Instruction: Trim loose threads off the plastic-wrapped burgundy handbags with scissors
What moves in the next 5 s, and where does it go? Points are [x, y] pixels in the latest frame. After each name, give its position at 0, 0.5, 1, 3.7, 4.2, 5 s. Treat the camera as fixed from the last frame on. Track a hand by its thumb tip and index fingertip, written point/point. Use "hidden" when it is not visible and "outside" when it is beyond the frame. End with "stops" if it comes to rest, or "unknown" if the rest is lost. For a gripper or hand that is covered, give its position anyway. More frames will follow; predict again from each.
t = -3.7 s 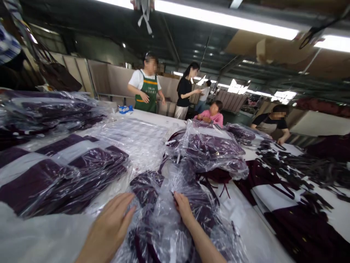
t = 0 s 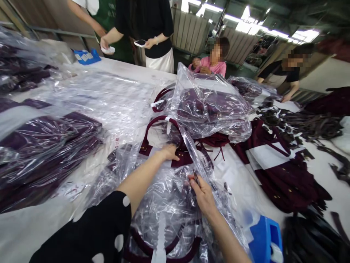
small dark thread scissors: [196, 178] [229, 164] hidden [181, 182] [183, 190] [185, 216]
burgundy handbag with loop handles: [166, 159] [169, 158] [141, 211] [154, 228] stops
clear plastic handbag wrapper: [172, 175] [180, 179] [162, 203] [154, 196] stops
left hand: [179, 159]/[178, 148] [177, 169]/[174, 161] [166, 226]/[163, 206] [173, 200]/[176, 194] [179, 193]/[169, 197] [166, 188]/[169, 182]
right hand: [192, 179]/[188, 177] [222, 167]/[220, 160] [250, 252]/[241, 233] [179, 192]/[179, 190] [179, 204]/[181, 201] [193, 219]/[190, 215]

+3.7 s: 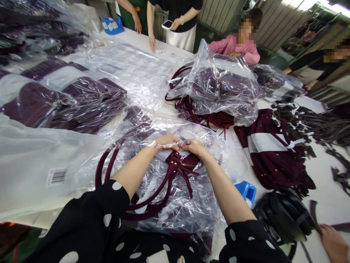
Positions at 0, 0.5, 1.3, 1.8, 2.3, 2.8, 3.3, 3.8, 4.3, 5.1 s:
small dark thread scissors: [185, 142] [186, 145] [185, 158] [199, 154] [190, 141] [187, 149] [181, 150] hidden hidden [191, 145]
left hand: [178, 150]/[180, 148] [183, 146]/[175, 149] [174, 143]/[176, 141] [174, 143]/[176, 142] [174, 150]/[179, 151] [183, 145]/[179, 149] [182, 143]/[179, 146] stops
right hand: [183, 148]/[182, 147] [182, 151]/[183, 153] [191, 160]/[188, 158] [194, 159]/[190, 159] [189, 147]/[184, 141] [187, 152]/[190, 157] [179, 153]/[187, 155] [176, 150]/[181, 154] [178, 150]/[181, 159] [186, 148]/[190, 143]

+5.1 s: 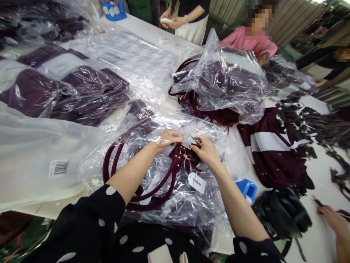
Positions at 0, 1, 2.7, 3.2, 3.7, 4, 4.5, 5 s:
small dark thread scissors: [196, 142] [208, 139] [200, 131] hidden [132, 121] [184, 142] [197, 139] [183, 184]
burgundy handbag with loop handles: [165, 164] [166, 162] [169, 165] [163, 167] [155, 170] [158, 165] [161, 163] [160, 162]
clear plastic handbag wrapper: [167, 142] [169, 139] [159, 143] [150, 145] [140, 147] [150, 140] [158, 141] [164, 143]
left hand: [185, 140]/[182, 143] [180, 135]/[181, 135] [181, 131]/[179, 135] unknown
right hand: [190, 145]/[194, 140] [200, 141]/[199, 141] [187, 132]/[195, 129] unknown

